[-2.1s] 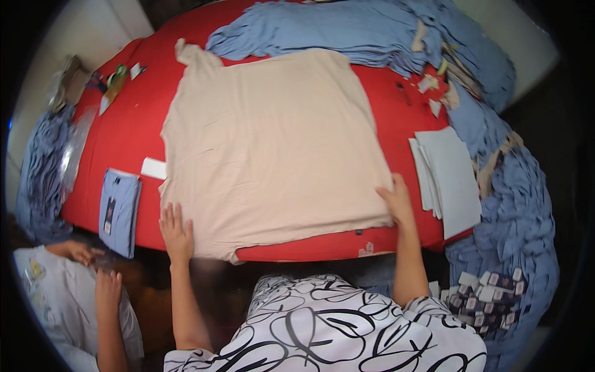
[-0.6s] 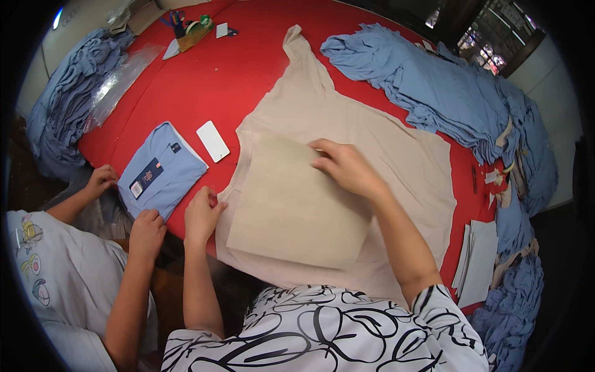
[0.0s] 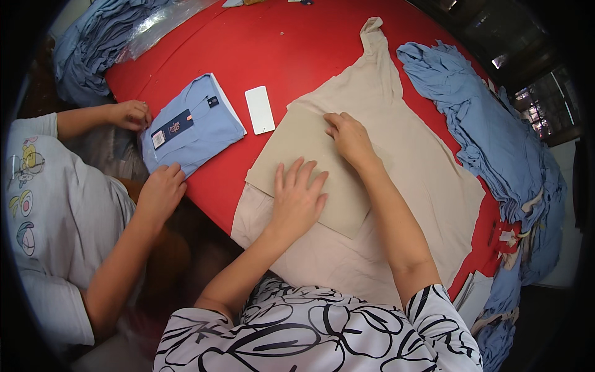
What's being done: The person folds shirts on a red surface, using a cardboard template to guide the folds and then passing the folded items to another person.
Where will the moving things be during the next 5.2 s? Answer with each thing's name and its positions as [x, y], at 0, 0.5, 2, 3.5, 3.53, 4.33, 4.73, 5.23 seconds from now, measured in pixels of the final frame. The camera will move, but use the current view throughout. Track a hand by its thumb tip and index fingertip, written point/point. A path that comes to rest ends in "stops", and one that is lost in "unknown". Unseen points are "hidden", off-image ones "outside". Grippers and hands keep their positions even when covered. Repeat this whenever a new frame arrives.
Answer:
beige long-sleeved shirt: [372, 181] [385, 179] [382, 235] [367, 242] [367, 242] [370, 252] [365, 246] [385, 219]
cardboard folding sheet: [311, 169] [331, 167] [294, 143] stops
left hand: [321, 195]/[321, 172] [322, 189]/[311, 155] [296, 173]/[293, 178] [287, 181]/[309, 171] [286, 183]/[307, 171] [298, 185]/[306, 163] [299, 185]/[297, 170] [298, 163]/[296, 151]
right hand: [330, 129]/[329, 118] [372, 90]/[381, 80] [466, 261]/[469, 257] [451, 262]/[449, 261] [434, 271]/[433, 270] [403, 242]/[419, 225] [285, 277]/[285, 270] [380, 296]/[393, 291]

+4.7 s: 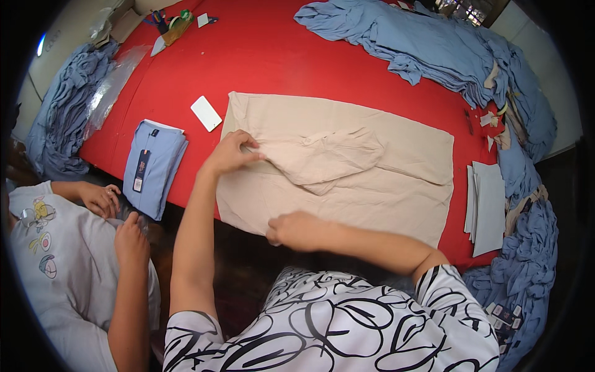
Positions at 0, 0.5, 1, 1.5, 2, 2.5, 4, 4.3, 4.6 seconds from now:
beige long-sleeved shirt: [333, 172] [340, 144] [348, 142] [328, 139] [326, 129] [342, 138] [314, 134] stops
left hand: [258, 153]/[253, 144] [252, 138]/[246, 130] [242, 125]/[240, 121] [246, 131]/[245, 123] [252, 124]/[247, 120] [245, 120]/[248, 114] [339, 147]/[344, 142] [331, 117]/[332, 108] [344, 123]/[342, 109]
right hand: [281, 237]/[278, 231] [383, 221]/[393, 210] [441, 146]/[445, 143] [399, 98]/[402, 87] [328, 55]/[327, 48] [379, 164]/[378, 152] [388, 157]/[400, 150] [383, 154]/[393, 150] [395, 147]/[397, 141]

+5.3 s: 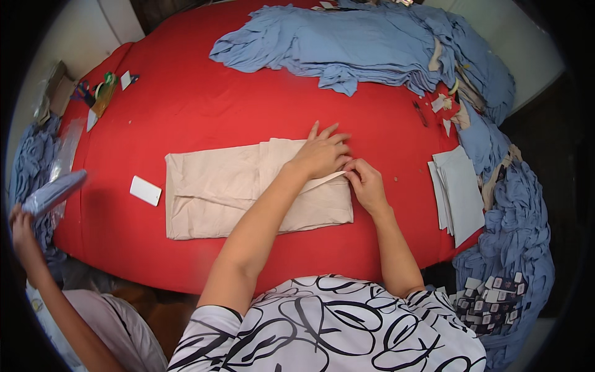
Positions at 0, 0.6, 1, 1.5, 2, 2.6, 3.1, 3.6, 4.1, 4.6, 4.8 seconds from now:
beige long-sleeved shirt: [258, 188] [260, 190] [251, 192] [213, 184] [216, 193] [219, 198] [233, 205] [268, 191] [275, 176] stops
cardboard folding sheet: [169, 197] [169, 197] [169, 197] hidden hidden hidden [180, 198] [255, 247] [270, 240] [284, 234] [284, 234]
left hand: [344, 154]/[345, 146] [338, 152]/[333, 143] [347, 226]/[325, 175] [180, 185]/[180, 169] [186, 185]/[178, 195] [179, 187]/[176, 198] [194, 205]/[188, 213] [237, 227]/[220, 207] [263, 222]/[239, 202] [249, 220]/[245, 221] [249, 220]/[246, 225]
right hand: [347, 174]/[347, 171] [330, 184]/[325, 175] [353, 175]/[323, 186] [333, 180]/[303, 184] [259, 183]/[258, 177] [259, 201]/[262, 199] [272, 219]/[273, 201] [271, 187]/[273, 157] [262, 215]/[253, 191] [320, 205]/[324, 204] [317, 209]/[328, 213]

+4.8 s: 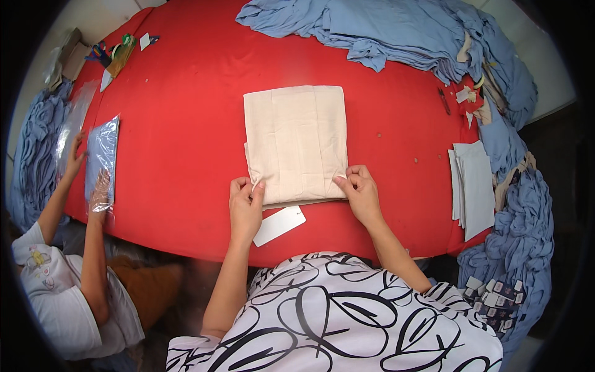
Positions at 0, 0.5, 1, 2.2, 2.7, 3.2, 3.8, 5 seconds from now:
beige long-sleeved shirt: [296, 145] [296, 146] [303, 160] [289, 148] [286, 146] [286, 147] [277, 145] [151, 88]
cardboard folding sheet: [299, 203] [301, 202] [302, 205] [291, 93] [288, 91] [288, 91] [280, 92] [157, 55]
light blue long-sleeved shirt: hidden hidden hidden hidden hidden [369, 16] [369, 16] [357, 79]
navy and white hang tag: [279, 225] [279, 225] [279, 225] [279, 225] [303, 158] [308, 152] [143, 95] [143, 95]
left hand: [264, 184]/[260, 189] [269, 188]/[253, 185] [253, 179]/[243, 159] [256, 92]/[252, 95] [254, 91]/[246, 89] [256, 100]/[243, 91] [243, 96]/[242, 85] [304, 92]/[292, 78]
right hand: [336, 179]/[346, 185] [334, 184]/[347, 171] [365, 175]/[356, 170] [331, 90]/[329, 95] [301, 122]/[310, 111] [301, 141]/[302, 122] [309, 99]/[307, 89] [308, 119]/[306, 112]

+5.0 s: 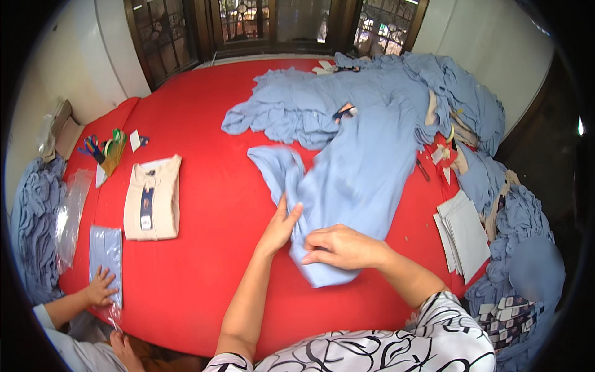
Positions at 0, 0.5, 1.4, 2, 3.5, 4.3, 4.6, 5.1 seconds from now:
light blue long-sleeved shirt: [349, 191] [331, 315] [330, 361] [331, 229] [334, 252] [327, 241] [317, 242] [319, 244]
cardboard folding sheet: [464, 234] [464, 234] [464, 234] [464, 234] [464, 234] [269, 278] [256, 272] [262, 268]
left hand: [303, 208]/[289, 190] [226, 344]/[220, 338] [116, 314]/[111, 294] [294, 302]/[276, 300] [204, 217]/[195, 213] [229, 305]/[221, 307] [216, 305]/[210, 300] [223, 285]/[214, 277]
right hand: [313, 240]/[309, 232] [389, 309]/[393, 297] [520, 212]/[515, 205] [377, 261]/[381, 249] [462, 242]/[463, 238] [264, 226]/[264, 227] [244, 235]/[241, 228] [247, 235]/[242, 228]

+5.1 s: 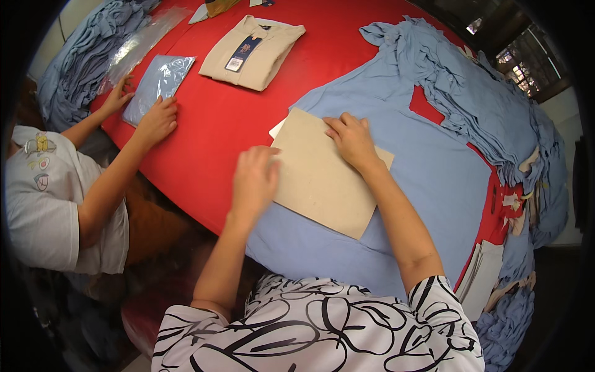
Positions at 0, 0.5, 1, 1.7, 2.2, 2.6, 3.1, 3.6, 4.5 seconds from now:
light blue long-sleeved shirt: [386, 181] [386, 181] [390, 190] [374, 219] [378, 221] [373, 226] [376, 234] [374, 234] [391, 209]
cardboard folding sheet: [324, 172] [329, 171] [331, 169] [277, 154] [271, 154] stops
left hand: [276, 164]/[272, 151] [320, 186]/[309, 152] [322, 187]/[310, 152] [292, 175]/[306, 151] [293, 175]/[307, 162] [282, 184]/[313, 163] [291, 187]/[305, 180] [309, 198]/[303, 168] [299, 168]/[292, 155]
right hand: [328, 132]/[327, 122] [352, 102]/[351, 95] [384, 83]/[394, 86] [337, 168]/[331, 157] [473, 253]/[476, 244] [460, 217]/[473, 211] [336, 236]/[332, 218] [407, 218]/[417, 205] [400, 280]/[413, 272]

